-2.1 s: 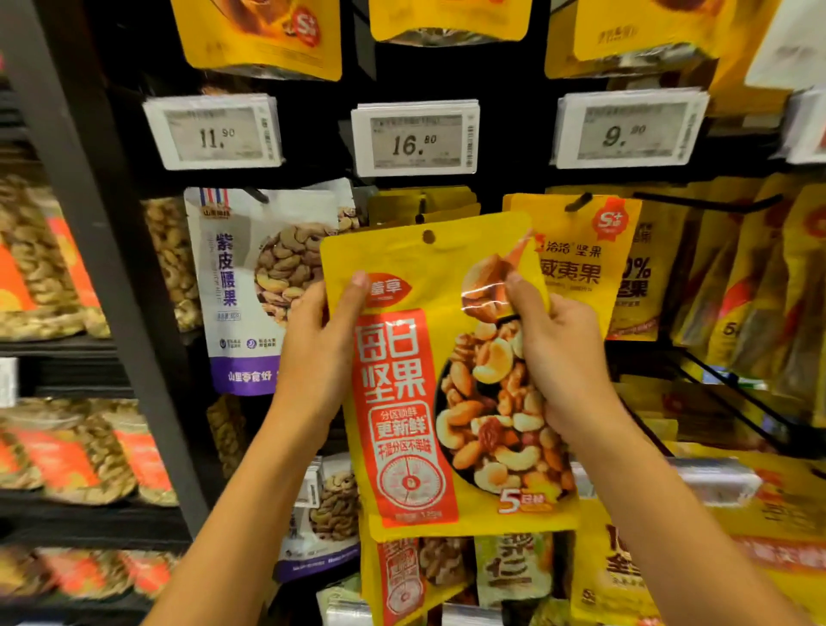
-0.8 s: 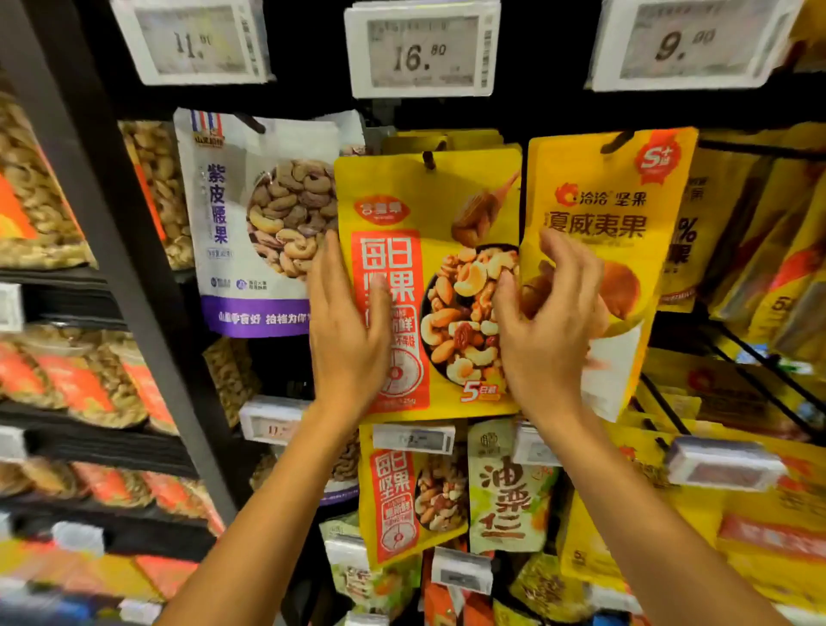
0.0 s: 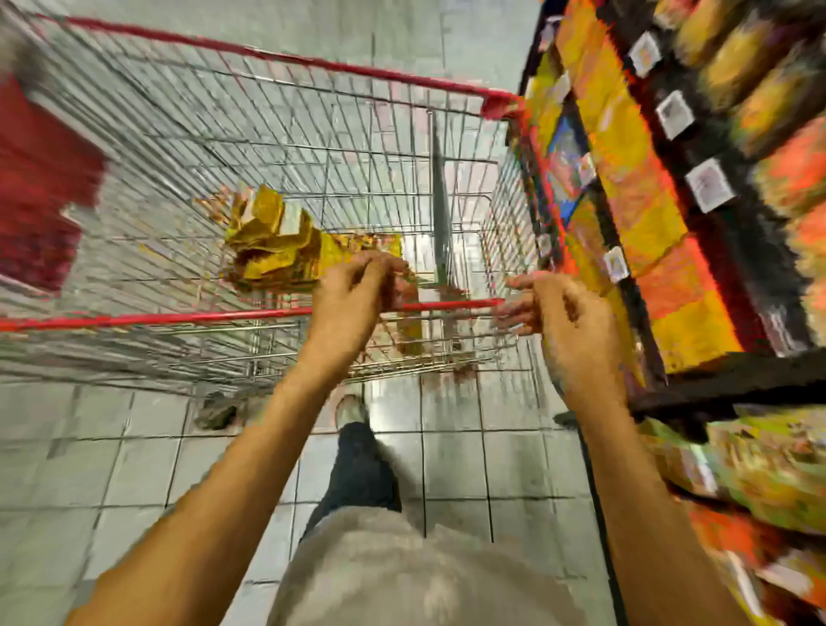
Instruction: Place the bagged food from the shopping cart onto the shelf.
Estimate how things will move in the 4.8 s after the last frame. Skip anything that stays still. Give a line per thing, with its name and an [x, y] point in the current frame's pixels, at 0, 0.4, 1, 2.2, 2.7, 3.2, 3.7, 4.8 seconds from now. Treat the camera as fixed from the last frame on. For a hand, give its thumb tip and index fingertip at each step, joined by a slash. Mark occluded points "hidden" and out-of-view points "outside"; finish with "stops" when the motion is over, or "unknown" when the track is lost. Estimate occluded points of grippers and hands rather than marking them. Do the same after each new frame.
yellow mixed nuts bag: [409, 329] [409, 329] [400, 310] [288, 327] [271, 162] outside outside hidden
yellow mixed nuts bag: [365, 249] [365, 249] [365, 249] [377, 310] [353, 147] outside hidden hidden
left hand: [383, 258]/[408, 271] [250, 229]/[250, 231] [318, 281]/[312, 268] [259, 284]/[264, 294] [215, 98]/[233, 124] outside unknown
right hand: [533, 271]/[508, 288] [358, 192]/[363, 208] [369, 277]/[377, 282] [377, 298]/[389, 300] [372, 139]/[373, 131] outside unknown

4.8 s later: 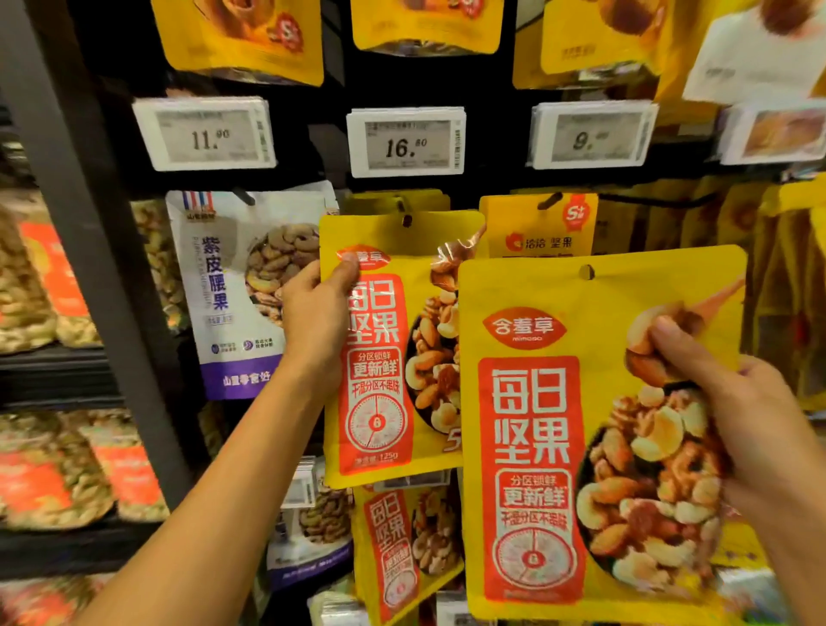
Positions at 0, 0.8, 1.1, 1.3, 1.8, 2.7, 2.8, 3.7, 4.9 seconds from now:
yellow mixed nuts bag: [596, 436] [419, 362] [425, 344] [424, 345] [406, 333] [427, 331] stops
left hand: [354, 254]/[361, 265] [338, 254]/[349, 283] [353, 235]/[364, 265] [353, 241]/[361, 269] [413, 376]/[390, 322] outside unknown
right hand: [684, 353]/[634, 373] [453, 246]/[439, 291] [462, 232]/[445, 280] [452, 232]/[445, 281] [444, 350]/[454, 303] outside outside unknown

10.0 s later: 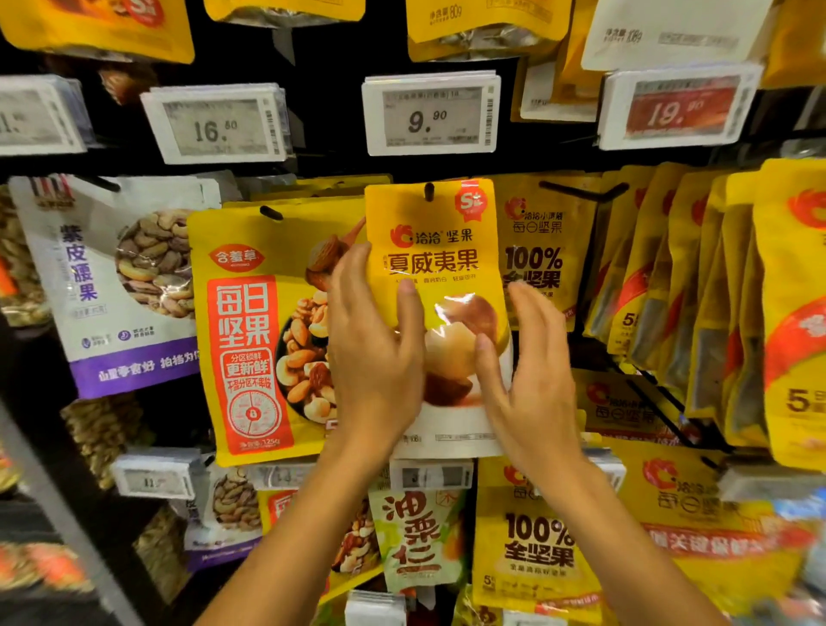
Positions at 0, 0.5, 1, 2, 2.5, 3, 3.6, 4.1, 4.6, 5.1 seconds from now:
yellow and white macadamia bag: [439, 316] [428, 292] hidden hidden hidden hidden hidden hidden [434, 285] [434, 285]
yellow 100% nuts bag: hidden hidden hidden hidden hidden hidden hidden hidden outside [727, 600]
left hand: [402, 271]/[393, 247] [439, 359]/[429, 299] unknown
right hand: [478, 327]/[506, 281] [455, 352]/[460, 298] outside unknown

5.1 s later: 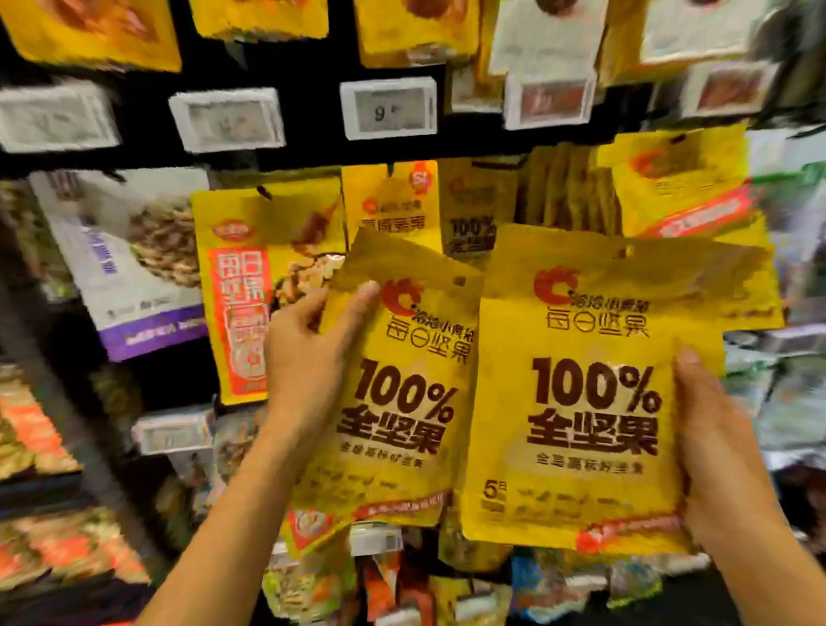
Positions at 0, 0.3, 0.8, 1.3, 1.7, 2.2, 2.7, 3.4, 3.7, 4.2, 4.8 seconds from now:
yellow 100% nuts bag: [394, 387] [502, 279] [520, 251] [509, 246] [504, 260] hidden hidden hidden hidden hidden hidden
yellow 100% nuts bag: [596, 391] [668, 324] [661, 286] [643, 286] [645, 282] [550, 264] [536, 272] [537, 260] [534, 261] [523, 260] [537, 254]
left hand: [379, 273]/[386, 296] [467, 198]/[473, 234] [478, 184]/[487, 213] [474, 182]/[489, 205] [474, 188]/[480, 205] [476, 198]/[476, 214] [476, 187]/[473, 211] [473, 180]/[484, 197] [469, 183]/[482, 198] [460, 191]/[475, 206] [481, 168]/[483, 190]
right hand: [680, 345]/[632, 362] [743, 277]/[692, 293] [713, 233]/[674, 261] [701, 237]/[655, 271] [698, 233]/[657, 258] [585, 215]/[564, 235] [582, 216]/[561, 237] [581, 177]/[555, 203] [575, 176]/[556, 199] [565, 176]/[546, 203] [579, 156]/[578, 184]

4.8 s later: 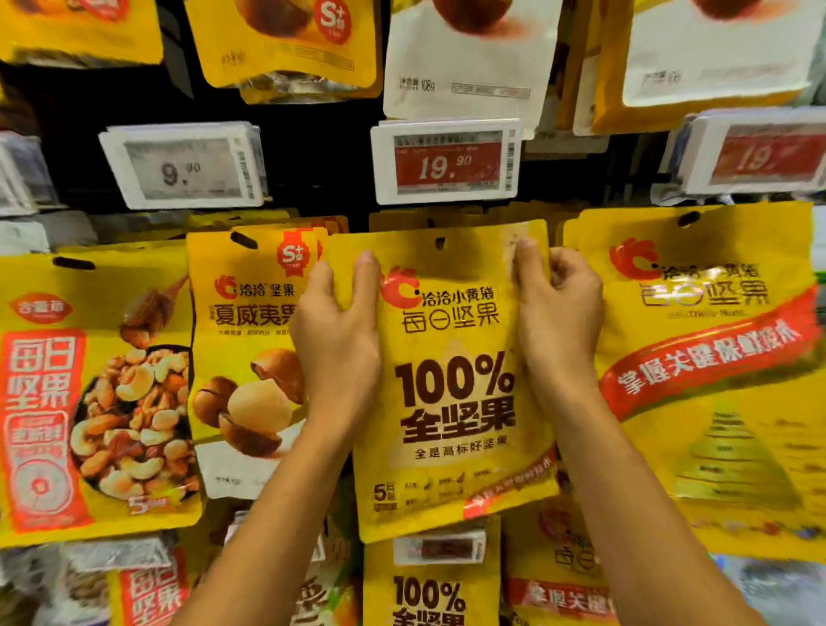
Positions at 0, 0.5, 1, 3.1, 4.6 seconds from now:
yellow 100% nuts bag: [449, 381] [443, 362] [438, 326] hidden hidden
left hand: [364, 250]/[373, 281] [368, 289]/[342, 264] [442, 439]/[433, 371] unknown
right hand: [528, 236]/[522, 279] [514, 272]/[532, 248] [459, 389]/[453, 348] unknown

